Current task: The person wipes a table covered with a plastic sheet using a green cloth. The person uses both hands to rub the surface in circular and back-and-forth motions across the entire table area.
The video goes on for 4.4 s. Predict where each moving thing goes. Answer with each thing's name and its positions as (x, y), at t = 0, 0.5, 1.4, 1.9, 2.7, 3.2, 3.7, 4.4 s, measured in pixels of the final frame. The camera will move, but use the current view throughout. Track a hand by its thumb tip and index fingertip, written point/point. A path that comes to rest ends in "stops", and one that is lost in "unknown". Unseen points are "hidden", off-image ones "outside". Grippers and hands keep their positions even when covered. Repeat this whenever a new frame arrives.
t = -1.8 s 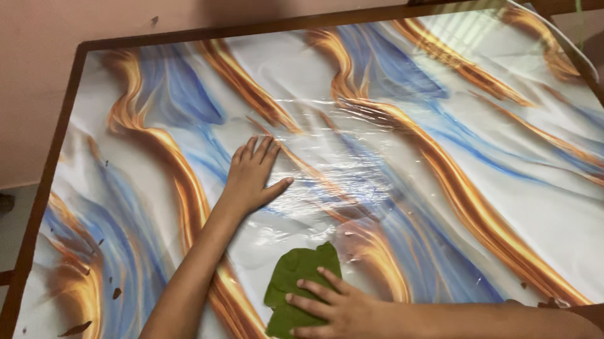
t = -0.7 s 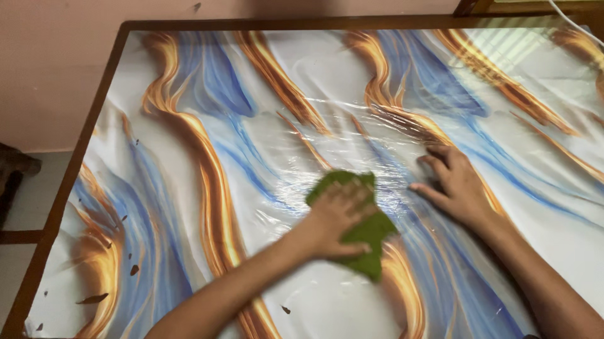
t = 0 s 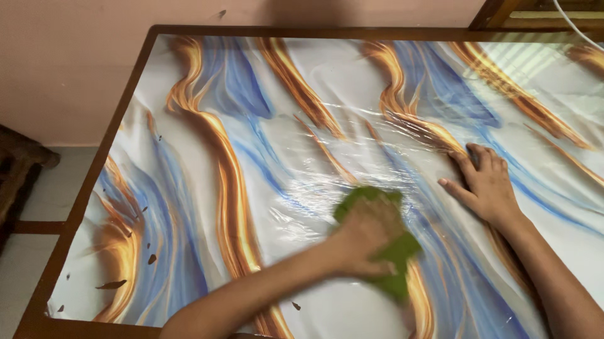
green cloth: (377, 237) (296, 176) (87, 305) (318, 270) (140, 191) (272, 224) (217, 140) (168, 115)
left hand: (389, 272)/(396, 222) (326, 196)/(315, 156) (126, 287)/(80, 277) (340, 303)/(340, 248) (174, 181)/(140, 168) (294, 250)/(289, 202) (251, 147)/(242, 134) (194, 103)/(160, 97)
right hand: (443, 184)/(454, 152) (443, 185)/(454, 153) (448, 171)/(462, 151) (447, 172)/(463, 151) (440, 154)/(452, 139) (426, 160)/(441, 140) (432, 157)/(446, 140) (425, 159)/(438, 133)

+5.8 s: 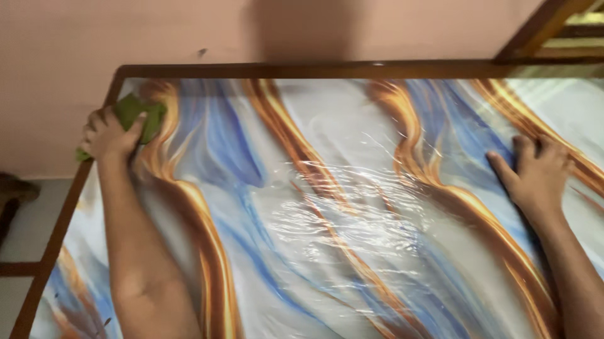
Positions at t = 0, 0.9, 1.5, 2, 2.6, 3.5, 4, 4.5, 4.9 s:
green cloth: (126, 122) (406, 100) (418, 268) (316, 199) outside (522, 325) (488, 273) (503, 266) outside
left hand: (144, 119)/(106, 109) (442, 118)/(424, 85) (431, 313)/(445, 257) (349, 216)/(334, 174) outside outside/(570, 337) (513, 326)/(520, 269) (402, 200)/(381, 159) (401, 195)/(376, 155)
right hand: (490, 159)/(517, 144) (496, 153)/(513, 147) (495, 155)/(522, 144) (502, 185)/(522, 162) (534, 266)/(546, 234) outside outside (457, 311)/(468, 258) outside

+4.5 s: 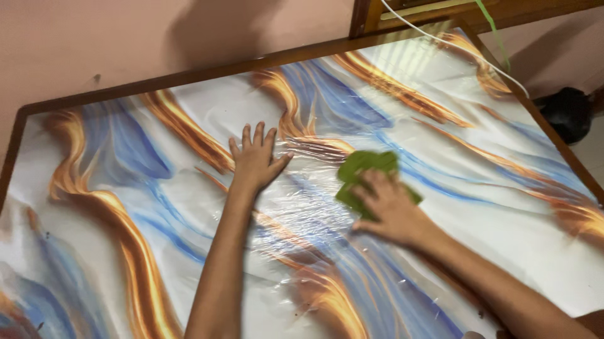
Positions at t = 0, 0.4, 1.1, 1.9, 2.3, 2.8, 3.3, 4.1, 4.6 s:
green cloth: (375, 184) (513, 115) (321, 66) (400, 64) (361, 76) (462, 49) (355, 129) (375, 125) (535, 120)
left hand: (294, 155)/(274, 129) (295, 153)/(270, 126) (295, 154)/(270, 126) (296, 151)/(271, 123) (295, 152)/(270, 123) (295, 151)/(269, 123) (295, 153)/(270, 123) (330, 159)/(316, 127) (331, 158)/(314, 128)
right hand: (351, 229)/(353, 186) (464, 111)/(492, 99) (291, 86)/(300, 62) (372, 90)/(384, 82) (350, 111)/(355, 87) (424, 68)/(447, 53) (349, 172)/(350, 142) (355, 153)/(365, 126) (495, 133)/(522, 115)

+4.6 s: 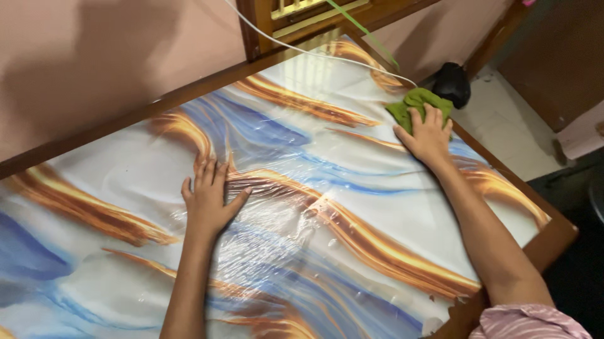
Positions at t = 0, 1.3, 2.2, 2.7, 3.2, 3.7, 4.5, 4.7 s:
green cloth: (421, 112) (461, 241) (496, 250) (475, 255) (404, 242) outside outside (230, 265)
left hand: (249, 191)/(225, 164) (246, 187)/(226, 159) (245, 190)/(225, 163) (243, 191)/(220, 164) (231, 211)/(213, 180) (234, 234)/(214, 201) (152, 255)/(115, 229) (151, 255)/(115, 228)
right hand: (394, 129)/(411, 108) (435, 275)/(454, 242) (479, 278)/(490, 259) (460, 284)/(455, 264) (383, 279)/(391, 244) outside outside (257, 304)/(250, 296)

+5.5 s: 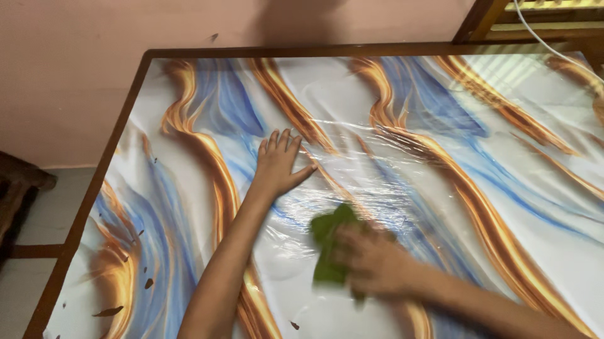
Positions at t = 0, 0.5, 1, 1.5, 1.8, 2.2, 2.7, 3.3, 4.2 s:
green cloth: (342, 250) (545, 148) (304, 120) (503, 86) (392, 65) (304, 79) (455, 108) (445, 222) (503, 274)
left hand: (314, 168)/(298, 136) (316, 168)/(296, 135) (317, 168)/(284, 134) (316, 165)/(282, 133) (315, 164)/(281, 132) (315, 162)/(281, 132) (314, 160)/(280, 130) (310, 157)/(281, 131) (320, 211)/(308, 170)
right hand: (355, 290)/(350, 280) (514, 141)/(542, 130) (287, 142)/(282, 124) (478, 79)/(500, 71) (364, 76)/(381, 67) (285, 90)/(292, 72) (434, 116)/(444, 97) (434, 256)/(430, 223) (468, 293)/(483, 257)

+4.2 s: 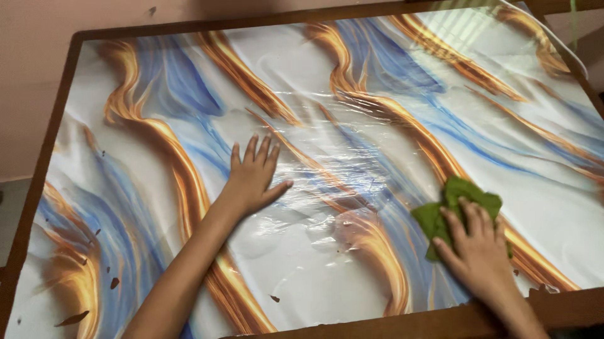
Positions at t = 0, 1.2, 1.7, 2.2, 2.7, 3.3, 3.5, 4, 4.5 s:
green cloth: (460, 218) (353, 292) (302, 173) (266, 242) (160, 328) (77, 284) (27, 287) (108, 128) outside
left hand: (291, 184)/(275, 144) (282, 222)/(275, 178) (195, 239)/(182, 210) (117, 262)/(94, 238) (85, 291)/(61, 269) (8, 328)/outside (17, 318)/outside (41, 306)/(0, 290) outside/(10, 289)
right hand: (432, 240)/(442, 207) outside/(329, 322) (298, 207)/(285, 178) (274, 280)/(255, 259) outside (79, 336)/(59, 313) (42, 338)/(9, 326) (92, 159)/(89, 135) outside

